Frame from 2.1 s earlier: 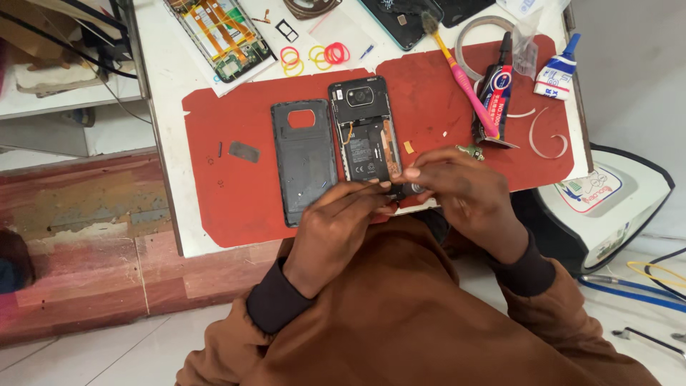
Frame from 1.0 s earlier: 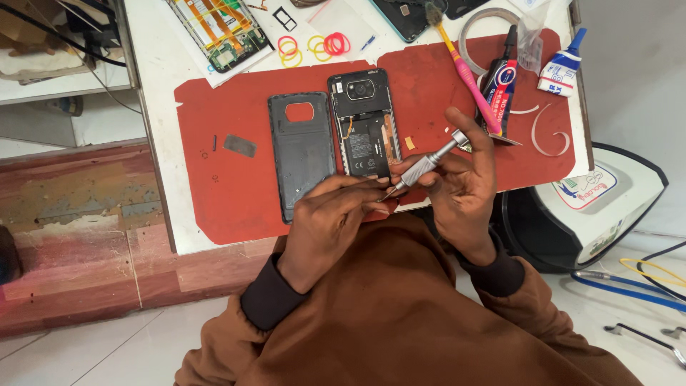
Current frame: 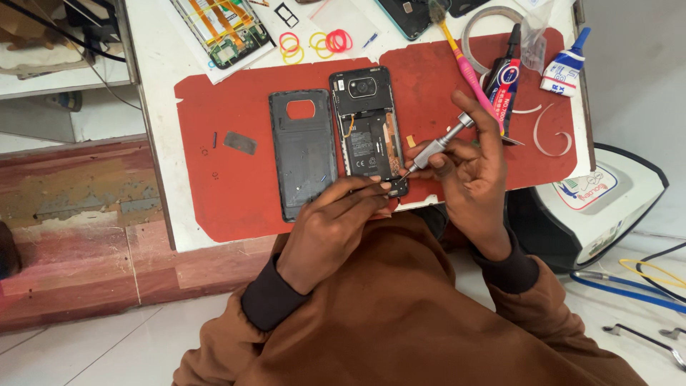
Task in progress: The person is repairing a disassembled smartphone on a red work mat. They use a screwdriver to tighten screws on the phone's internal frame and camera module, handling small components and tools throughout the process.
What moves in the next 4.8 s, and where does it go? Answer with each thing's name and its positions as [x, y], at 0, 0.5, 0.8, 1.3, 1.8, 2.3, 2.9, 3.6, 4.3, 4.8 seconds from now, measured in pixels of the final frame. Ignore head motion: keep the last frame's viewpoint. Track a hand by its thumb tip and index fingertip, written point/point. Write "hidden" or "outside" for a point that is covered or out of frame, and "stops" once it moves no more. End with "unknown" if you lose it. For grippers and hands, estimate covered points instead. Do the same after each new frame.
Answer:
silver precision screwdriver: [434, 149] [432, 149] [431, 149] [431, 151] [431, 151] [423, 167] [406, 184] stops
left hand: [377, 209]/[383, 199] [376, 210]/[384, 200] [378, 209]/[383, 199] [378, 211]/[382, 201] [377, 211]/[383, 201] [375, 209]/[383, 198] [361, 216]/[369, 198] [364, 216]/[371, 196] [378, 213]/[375, 194] [367, 203]/[373, 193]
right hand: [431, 155]/[462, 96] [430, 153]/[464, 95] [432, 150]/[457, 98] [433, 153]/[455, 103] [433, 152]/[456, 102] [433, 166]/[435, 134] [420, 178]/[403, 169] [407, 188]/[408, 162] [423, 182]/[412, 166] [432, 175]/[412, 164]

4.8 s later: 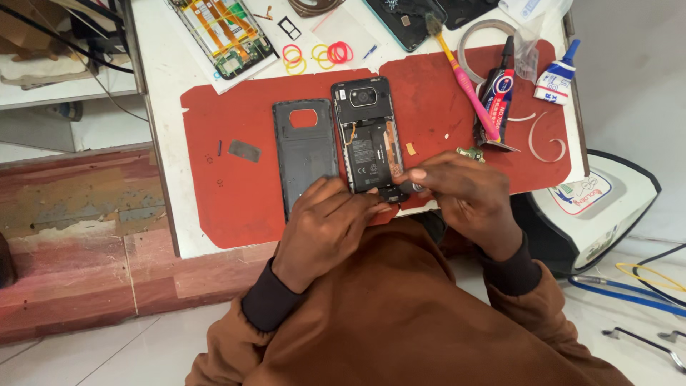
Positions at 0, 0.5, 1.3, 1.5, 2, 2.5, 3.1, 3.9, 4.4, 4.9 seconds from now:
silver precision screwdriver: [412, 187] [414, 182] [422, 172] [421, 171] [425, 174] [425, 175] [423, 175] [435, 172] [427, 161] [424, 163]
right hand: [432, 180]/[413, 169] [424, 180]/[422, 159] [423, 180]/[459, 119] [422, 179]/[459, 118] [425, 182]/[463, 123] [427, 184]/[462, 127] [424, 185]/[461, 130] [436, 176]/[478, 125] [423, 167]/[456, 111] [420, 172]/[450, 116]

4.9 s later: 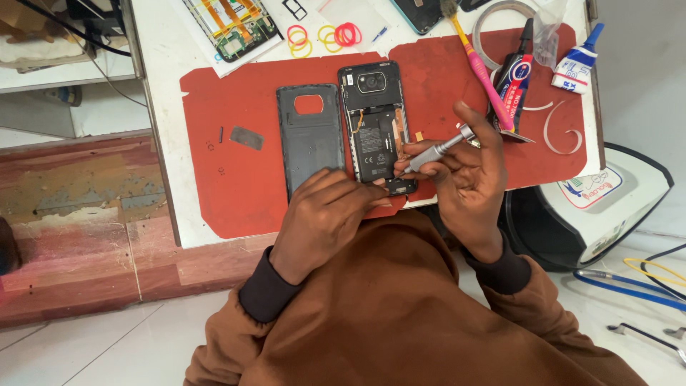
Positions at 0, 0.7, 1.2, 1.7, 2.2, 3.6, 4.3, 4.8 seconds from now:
silver precision screwdriver: [432, 154] [431, 156] [431, 156] [397, 186] [402, 183] [402, 185] [403, 194] [403, 185]
right hand: [427, 164]/[460, 105] [426, 168]/[459, 108] [426, 165]/[459, 108] [420, 176]/[415, 160] [423, 184]/[406, 174] [420, 182]/[406, 171] [410, 187]/[404, 180] [418, 183]/[406, 170]

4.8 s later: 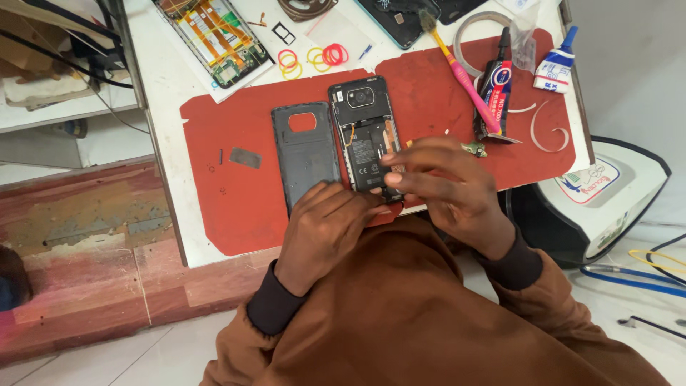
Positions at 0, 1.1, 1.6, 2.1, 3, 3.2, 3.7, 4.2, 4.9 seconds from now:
silver precision screwdriver: [393, 192] [393, 188] [400, 185] [419, 169] [431, 158] [425, 160] [422, 160] stops
right hand: [409, 188]/[394, 177] [412, 184]/[393, 175] [401, 194]/[402, 169] [417, 181]/[452, 116] [424, 166]/[456, 108] [420, 166]/[443, 107] [415, 170]/[437, 112] stops

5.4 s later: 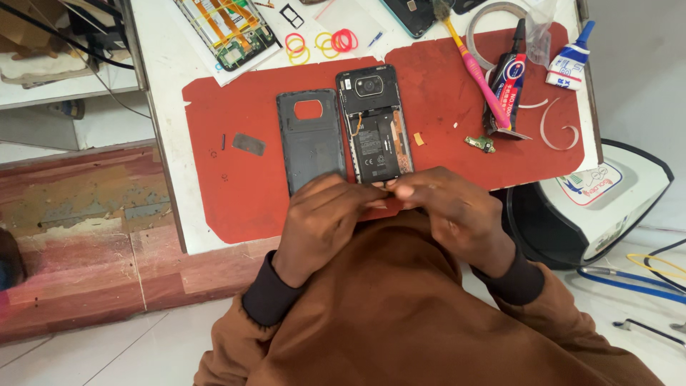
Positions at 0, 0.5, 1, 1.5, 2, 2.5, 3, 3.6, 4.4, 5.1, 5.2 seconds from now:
silver precision screwdriver: [405, 197] [408, 190] [409, 186] [414, 181] [408, 190] [412, 188] [412, 184] [419, 156] [430, 150] [419, 156] [419, 156]
left hand: [371, 201]/[375, 195] [359, 185]/[368, 182] [362, 186]/[370, 182] [363, 187]/[369, 184] [365, 187]/[370, 180] [365, 187]/[370, 180] [366, 187]/[371, 182] [362, 188]/[367, 181] [367, 188]/[370, 183] [357, 181]/[363, 180] [356, 181]/[362, 179]
right hand: [428, 192]/[410, 184] [431, 187]/[413, 177] [434, 181]/[415, 171] [431, 181]/[411, 167] [423, 182]/[408, 168] [416, 186]/[413, 176] [414, 193]/[419, 158] [411, 163]/[458, 103] [426, 156]/[469, 98] [408, 165]/[438, 105] [408, 166]/[438, 106]

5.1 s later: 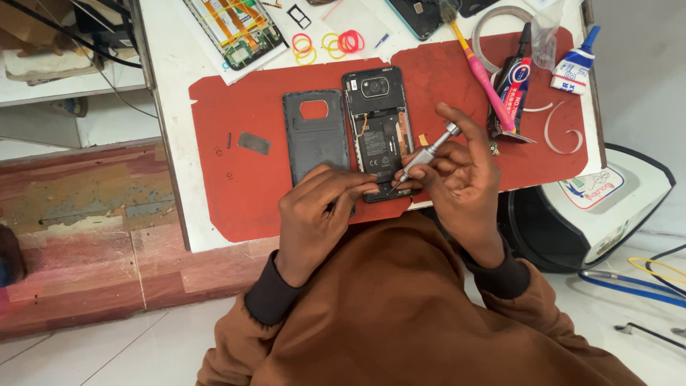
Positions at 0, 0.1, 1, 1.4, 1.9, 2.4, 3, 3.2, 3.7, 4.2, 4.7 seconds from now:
silver precision screwdriver: [423, 158] [424, 158] [413, 174] [393, 191] [403, 193] [403, 190] [395, 194] [399, 194] [431, 155] [405, 158] [421, 156]
left hand: [362, 182]/[368, 181] [361, 182]/[367, 180] [360, 180]/[366, 178] [358, 178]/[363, 172] [305, 182]/[311, 178] [277, 166]/[282, 159] [318, 167]/[325, 160] [344, 181]/[344, 174] [356, 189]/[358, 185] [352, 182]/[355, 180] [349, 182]/[355, 174]
right hand: [413, 167]/[443, 108] [413, 168]/[442, 108] [415, 177]/[418, 144] [427, 190]/[402, 185] [416, 197]/[398, 188] [424, 191]/[399, 172] [427, 190]/[396, 186] [409, 200]/[396, 195] [422, 166]/[475, 107] [395, 170]/[445, 112] [411, 166]/[461, 106]

